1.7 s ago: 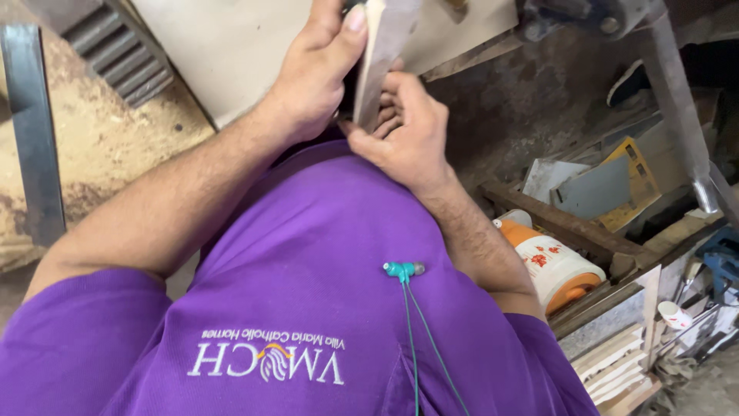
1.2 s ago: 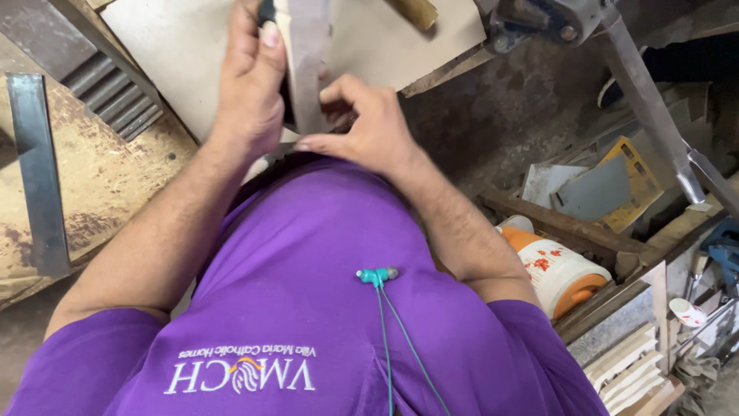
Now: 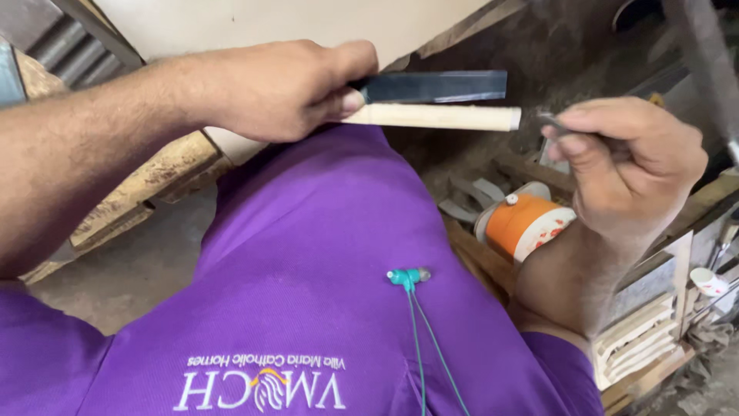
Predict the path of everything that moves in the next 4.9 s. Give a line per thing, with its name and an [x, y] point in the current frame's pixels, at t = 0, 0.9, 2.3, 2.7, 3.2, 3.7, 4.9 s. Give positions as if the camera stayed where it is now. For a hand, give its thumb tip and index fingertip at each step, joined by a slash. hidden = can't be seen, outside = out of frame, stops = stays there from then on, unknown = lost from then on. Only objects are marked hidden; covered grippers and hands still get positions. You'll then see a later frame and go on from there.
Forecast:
pale shaped wooden template: [398, 116] [395, 146] [267, 44] [293, 30] [335, 33] [351, 43] [330, 0]
narrow dark steel strip: [398, 88] [384, 123] [228, 83] [280, 45] [300, 32] [332, 10] [268, 22]
thin metal scribing tool: [572, 127] [396, 114] hidden outside hidden hidden outside
left hand: [362, 106]/[357, 88] [369, 135]/[364, 126] [256, 18]/[282, 43] outside outside/[356, 6] [339, 24]/[339, 20] [277, 81]/[260, 82]
right hand: [556, 128]/[567, 112] [439, 128]/[423, 120] [485, 59]/[494, 40] [339, 29]/outside [322, 91]/outside [331, 119]/[353, 53] [371, 87]/[379, 42]

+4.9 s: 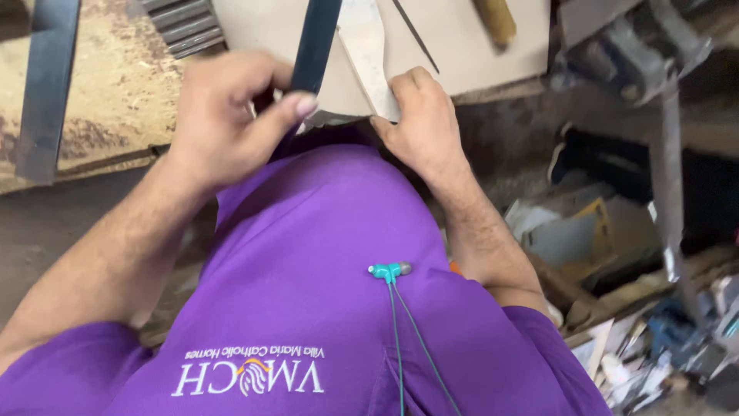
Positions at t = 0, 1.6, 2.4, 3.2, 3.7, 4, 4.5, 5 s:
pale shaped wooden template: [365, 42] [443, 0] stops
narrow dark steel strip: [314, 49] [318, 46] [324, 74] [334, 72] stops
hammer with wooden handle: [493, 16] hidden [371, 71] [373, 70] [393, 82] [386, 70] [387, 96] [376, 80]
left hand: [308, 101]/[291, 98] [325, 41]/[321, 57] [327, 40]/[321, 63] [336, 39]/[327, 63] [333, 36]/[326, 58] stops
right hand: [376, 121]/[394, 85] outside [393, 152]/[423, 95] [392, 150]/[421, 90] [396, 158]/[437, 99] [393, 151]/[428, 92] [385, 159]/[421, 101] [385, 160]/[416, 97]

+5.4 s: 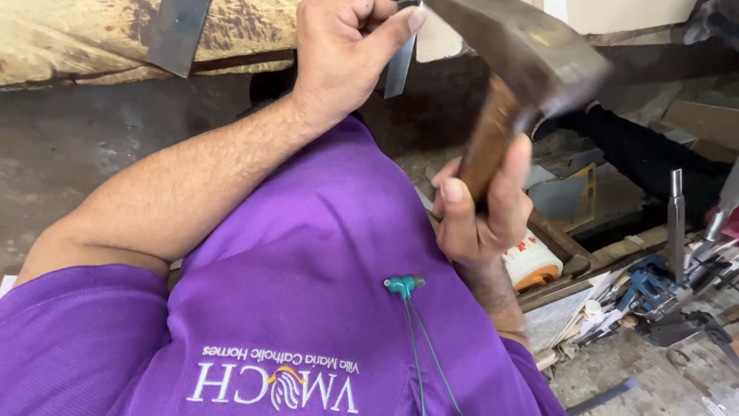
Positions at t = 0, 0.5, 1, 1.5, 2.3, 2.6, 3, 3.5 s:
pale shaped wooden template: [555, 10] [555, 10] [555, 10] [555, 10] [555, 10] [555, 10] outside [368, 30]
narrow dark steel strip: [401, 60] [396, 59] [400, 62] [398, 62] [371, 8] [305, 8] [315, 49] [338, 46]
hammer with wooden handle: [497, 125] [490, 99] [496, 133] [466, 108] [654, 13] outside outside outside
left hand: [412, 11]/[386, 43] [408, 9]/[380, 42] [408, 11]/[384, 43] [407, 8]/[380, 41] [371, 10]/[358, 29] outside outside/[305, 19] outside
right hand: [454, 180]/[527, 134] [460, 172]/[528, 127] [445, 176]/[509, 125] [440, 175]/[498, 128] [617, 37]/[694, 3] [618, 5]/outside [468, 47]/outside [356, 111]/outside

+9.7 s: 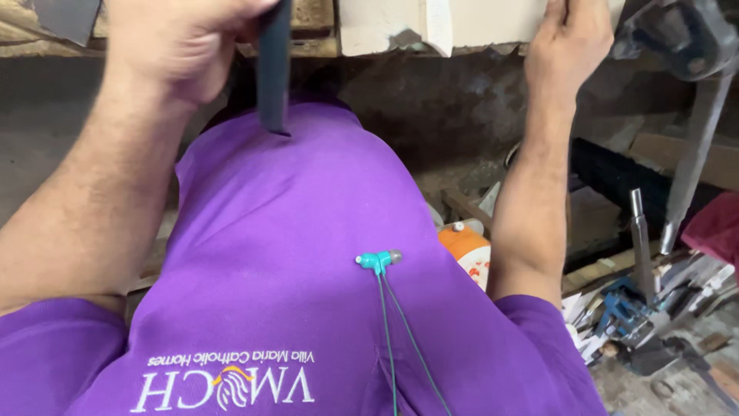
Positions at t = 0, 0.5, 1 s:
pale shaped wooden template: [436, 21] outside [338, 9]
narrow dark steel strip: [274, 52] [287, 39] [300, 26]
right hand: outside [379, 7]/outside [302, 89]/outside

